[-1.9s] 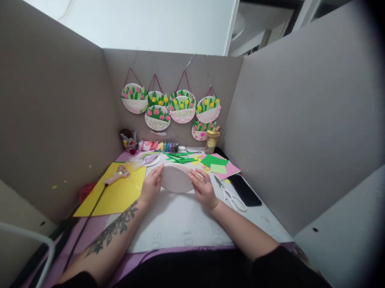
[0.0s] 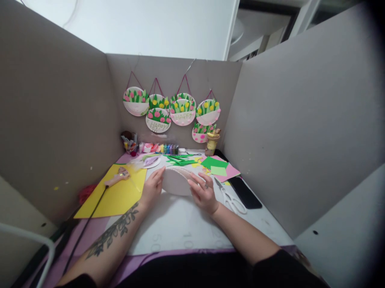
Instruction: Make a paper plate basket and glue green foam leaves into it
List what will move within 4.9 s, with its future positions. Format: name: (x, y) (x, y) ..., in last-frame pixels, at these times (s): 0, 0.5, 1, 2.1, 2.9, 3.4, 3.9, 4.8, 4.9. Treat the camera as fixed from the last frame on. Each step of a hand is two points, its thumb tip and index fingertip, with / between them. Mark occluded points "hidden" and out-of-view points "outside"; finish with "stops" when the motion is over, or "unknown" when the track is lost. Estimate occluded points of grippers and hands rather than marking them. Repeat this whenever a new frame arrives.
white paper plate stack: (177, 182) (179, 180) (180, 181) (181, 180) (183, 177) (192, 178) (188, 173) (180, 172) (180, 173)
white paper plate: hidden hidden hidden hidden hidden (170, 182) (191, 210) (187, 215) (187, 215)
left hand: (160, 179)/(165, 167) (168, 183)/(168, 168) (170, 185)/(171, 171) (171, 187)/(172, 174) (170, 187)/(170, 177) (156, 173)/(156, 171) (178, 195)/(179, 190) (167, 180)/(164, 165) (167, 181)/(164, 166)
right hand: (194, 188)/(188, 182) (190, 195)/(185, 188) (189, 197)/(184, 192) (188, 198)/(188, 182) (196, 182)/(195, 175) (201, 175)/(202, 168) (197, 174)/(198, 169) (192, 174)/(193, 165) (192, 174)/(193, 165)

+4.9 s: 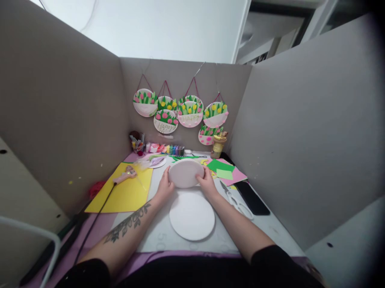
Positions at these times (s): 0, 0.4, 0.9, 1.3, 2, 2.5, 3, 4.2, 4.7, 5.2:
white paper plate stack: (186, 174) (189, 174) (188, 173) (170, 158) (180, 168) (183, 173) (242, 145) (230, 148) stops
white paper plate: (192, 216) (192, 216) (192, 216) (192, 216) (192, 216) (192, 216) (192, 216) (192, 216) (194, 217) (188, 184)
left hand: (173, 181)/(170, 166) (175, 184)/(175, 176) (176, 181)/(176, 180) (163, 169)/(162, 167) (167, 175)/(167, 171) (172, 177)/(169, 179) (175, 179)/(175, 181) (179, 195)/(178, 190) (178, 204)/(181, 196) (174, 184)/(172, 184)
right hand: (198, 175)/(200, 167) (199, 178)/(201, 170) (199, 177)/(201, 172) (198, 174)/(197, 172) (194, 178)/(192, 176) (196, 181)/(197, 179) (247, 160)/(249, 157) (229, 155)/(230, 155) (203, 201)/(198, 192) (204, 177)/(203, 172)

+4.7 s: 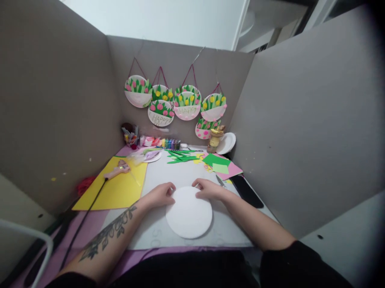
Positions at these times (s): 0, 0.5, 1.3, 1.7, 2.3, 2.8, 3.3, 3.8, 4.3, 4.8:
white paper plate: hidden hidden (182, 175) (202, 163) (226, 144) stops
white paper plate: (189, 212) (184, 179) (182, 176) (172, 168) (174, 172) (182, 183) (179, 187) (180, 184) (177, 169) (164, 164)
white-handled scissors: (221, 183) (221, 183) (221, 183) (221, 183) (221, 183) (221, 183) (221, 183) (221, 183) (221, 183) (229, 193)
left hand: (173, 200)/(175, 191) (168, 179)/(166, 180) (166, 174)/(163, 175) (160, 170)/(157, 172) (164, 173)/(159, 175) (167, 180)/(163, 182) (163, 181)/(162, 184) (163, 182)/(164, 182) (169, 178)/(168, 172) (158, 172)/(157, 167)
right hand: (198, 196)/(193, 187) (200, 172)/(199, 166) (198, 174)/(202, 176) (220, 162)/(221, 165) (231, 149)/(233, 148) (194, 180)/(194, 171) (194, 184)/(189, 177) (196, 179)/(193, 173) (190, 179)/(191, 175) (230, 200)/(236, 203)

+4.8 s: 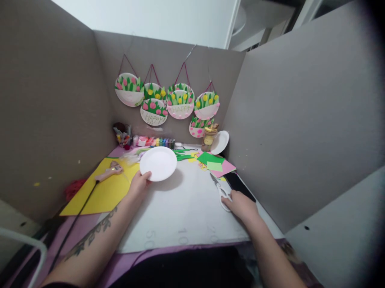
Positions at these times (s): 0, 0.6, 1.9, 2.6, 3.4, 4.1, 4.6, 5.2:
white paper plate: (158, 164) (159, 161) (179, 166) (145, 138) (163, 146) stops
white-handled scissors: (222, 191) (223, 190) (205, 160) (171, 179) stops
left hand: (152, 173)/(151, 167) (150, 165)/(150, 160) (172, 180)/(170, 179) (146, 156)/(142, 157) (159, 164)/(154, 161) stops
right hand: (224, 197)/(231, 200) (225, 193)/(225, 201) (193, 167)/(197, 167) (174, 192)/(171, 189) (173, 187)/(172, 187) stops

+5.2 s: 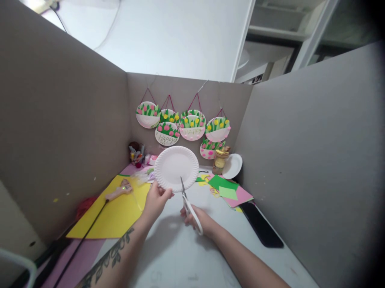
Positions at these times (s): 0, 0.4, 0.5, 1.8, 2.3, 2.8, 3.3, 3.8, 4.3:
right hand: (184, 217)/(182, 214) (185, 220)/(184, 215) (185, 220)/(184, 215) (185, 218)/(187, 218) (186, 218)/(187, 218) (188, 218)/(189, 217) (188, 218)/(190, 218) (186, 225)/(187, 224) (186, 224)/(187, 223)

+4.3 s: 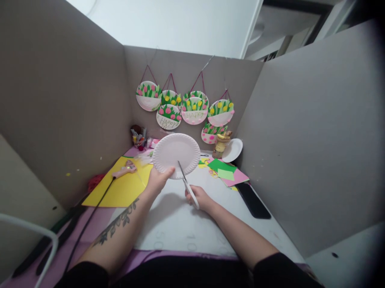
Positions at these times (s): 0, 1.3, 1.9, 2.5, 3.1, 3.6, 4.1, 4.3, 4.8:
white paper plate: (176, 156) (182, 160) (179, 161) (180, 165) (182, 167) (183, 169) stops
left hand: (174, 167)/(170, 160) (178, 172)/(176, 167) (173, 167)/(171, 163) (175, 169)/(172, 166) (177, 171)/(174, 168) (178, 172)/(175, 169) stops

